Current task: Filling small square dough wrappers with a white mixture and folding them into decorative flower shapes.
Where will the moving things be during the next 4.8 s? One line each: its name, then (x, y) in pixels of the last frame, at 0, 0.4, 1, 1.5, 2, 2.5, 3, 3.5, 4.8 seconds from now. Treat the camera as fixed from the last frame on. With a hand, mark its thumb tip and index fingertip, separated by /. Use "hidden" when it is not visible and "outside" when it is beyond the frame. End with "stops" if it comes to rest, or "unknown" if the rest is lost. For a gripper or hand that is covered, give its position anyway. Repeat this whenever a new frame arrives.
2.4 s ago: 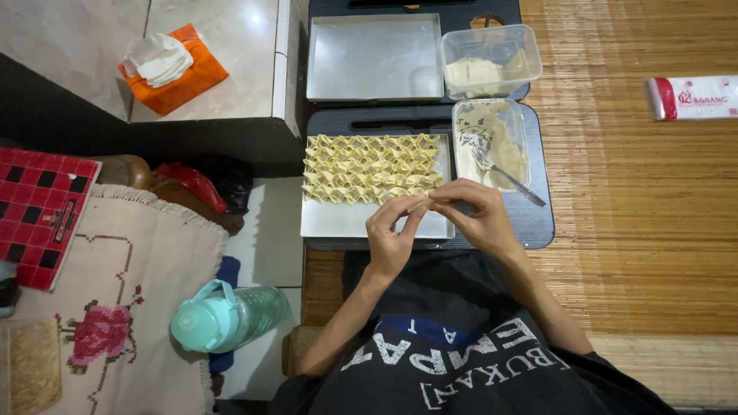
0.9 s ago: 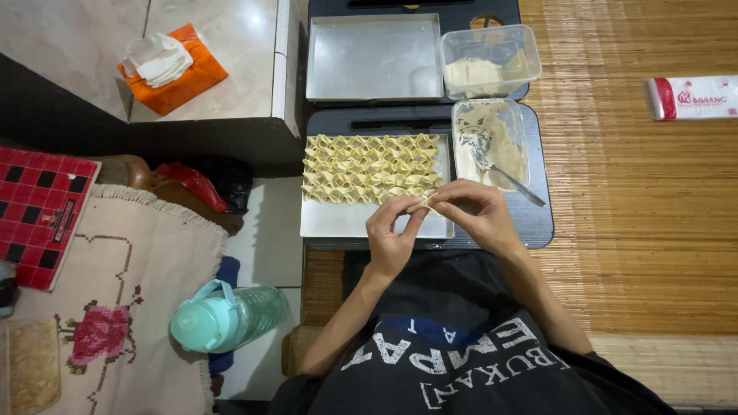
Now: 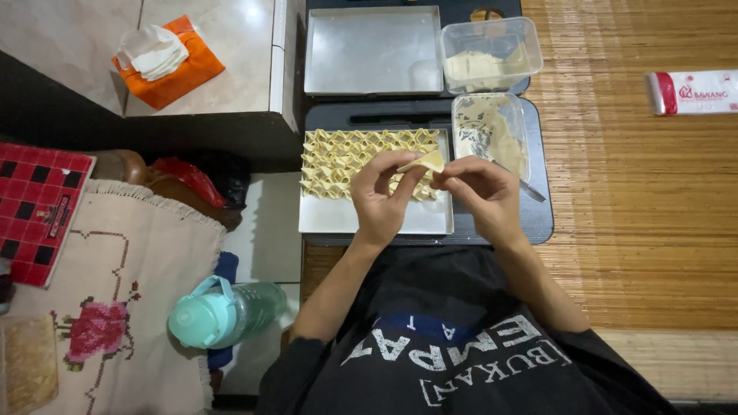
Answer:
pale yellow dough wrapper: (424, 163) (440, 169) (451, 175) (451, 176) (450, 179) (448, 177) (434, 184) (435, 192) (440, 183)
left hand: (427, 167)/(415, 154) (438, 175)/(426, 163) (450, 179)/(441, 170) (448, 177)/(443, 172) (452, 183)/(447, 173) (448, 200)/(445, 185) (429, 195)/(425, 183) (437, 199)/(426, 190) (430, 182)/(439, 172)
right hand: (442, 180)/(442, 170) (448, 176)/(450, 166) (454, 180)/(460, 170) (447, 184)/(455, 172) (448, 183)/(457, 172) (453, 182)/(469, 170) (445, 197)/(449, 192) (450, 187)/(452, 186) (450, 187)/(455, 171)

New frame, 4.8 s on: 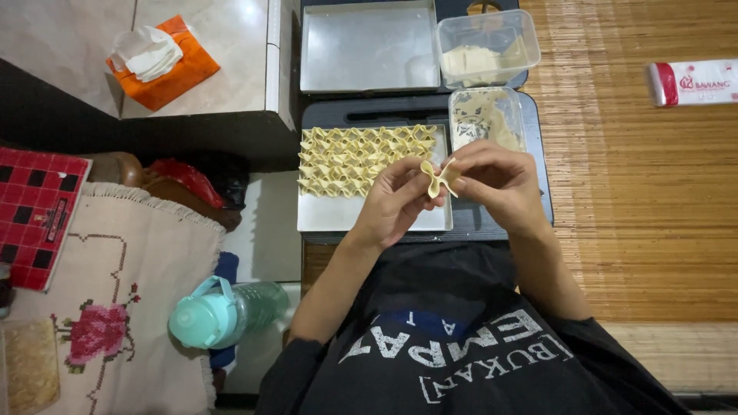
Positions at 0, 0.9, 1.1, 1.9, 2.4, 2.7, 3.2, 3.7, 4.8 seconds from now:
left hand: (427, 177)/(436, 168) (426, 172)/(433, 160) (430, 172)/(432, 158) (444, 181)/(437, 167) (439, 181)/(432, 170) (442, 182)/(413, 168) (433, 178)/(406, 169) (428, 186)/(405, 169) (433, 182)/(416, 169)

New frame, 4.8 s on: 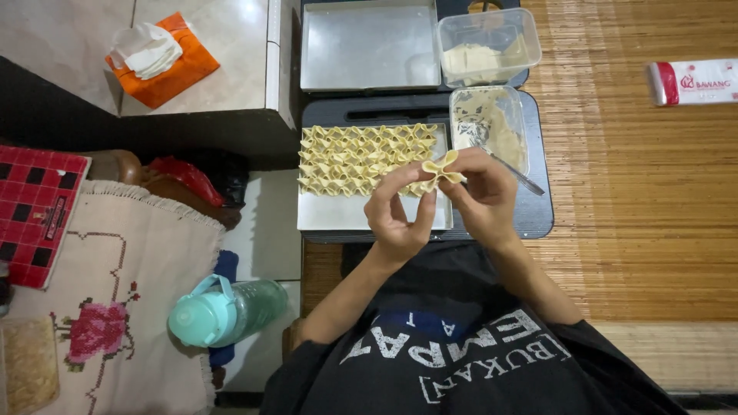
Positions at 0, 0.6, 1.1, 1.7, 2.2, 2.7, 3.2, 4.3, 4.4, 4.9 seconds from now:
pale yellow dough wrapper: (441, 172) (442, 176) (434, 170) (430, 184) (421, 179) (432, 184) (428, 183) (436, 168) stops
left hand: (436, 182)/(418, 168) (443, 176)/(422, 160) (432, 172)/(410, 162) (428, 187)/(412, 174) (419, 184)/(397, 169) (422, 190)/(397, 169) (431, 184)/(411, 171) (433, 172)/(403, 146) (433, 173)/(404, 147) (431, 170)/(410, 152)
right hand: (440, 180)/(447, 170) (441, 177)/(443, 171) (433, 186)/(447, 168) (432, 184)/(431, 176) (427, 190)/(441, 174) (433, 188)/(438, 182) (429, 186)/(432, 179) (439, 168)/(442, 156) stops

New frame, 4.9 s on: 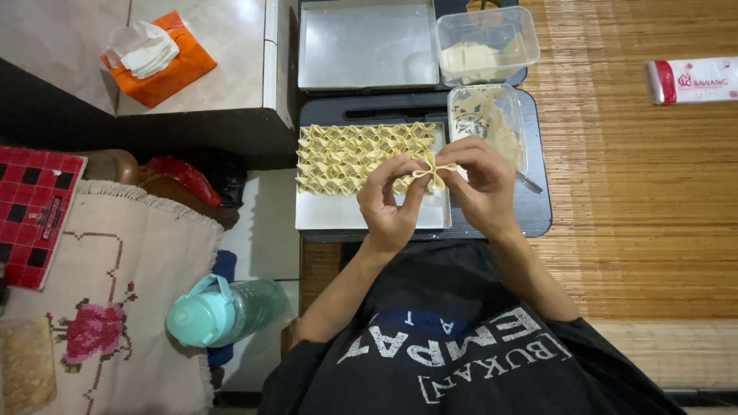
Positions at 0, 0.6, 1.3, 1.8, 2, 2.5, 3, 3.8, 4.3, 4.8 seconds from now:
pale yellow dough wrapper: (434, 169) (436, 148) (413, 182) (325, 203) (307, 202) (300, 195) stops
left hand: (429, 169)/(408, 151) (422, 161)/(414, 146) (312, 187)/(308, 178) (289, 202)/(291, 192) (292, 207)/(290, 191) (310, 203)/(295, 192) (307, 201)/(289, 183) stops
right hand: (435, 167)/(438, 157) (438, 151)/(443, 140) (418, 186)/(413, 178) (329, 206)/(329, 202) (314, 206)/(314, 203) (318, 200)/(308, 192) (411, 207)/(411, 199) (402, 209)/(402, 203) (382, 209)/(380, 202) (371, 211)/(369, 204)

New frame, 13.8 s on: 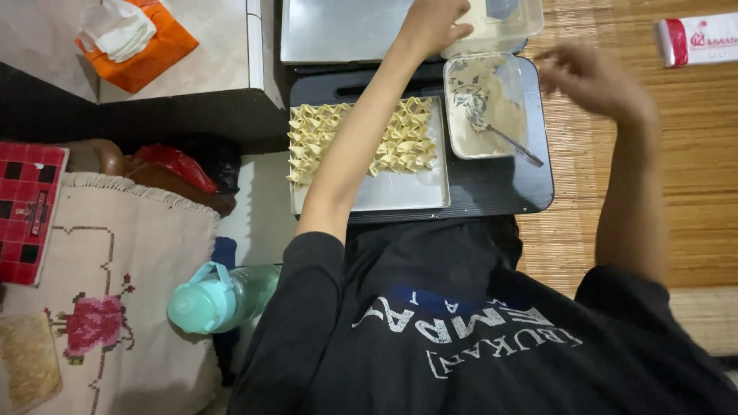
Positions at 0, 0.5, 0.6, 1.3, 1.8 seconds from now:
flat square dough wrapper: hidden hidden hidden (422, 71) (443, 120)
metal fork: (506, 139) (502, 138) (506, 132) (515, 98) (509, 107)
right hand: (541, 76)/(537, 71) (515, 162)/(514, 151) (519, 145)/(517, 138) (531, 89)/(527, 92) (535, 94)/(522, 101)

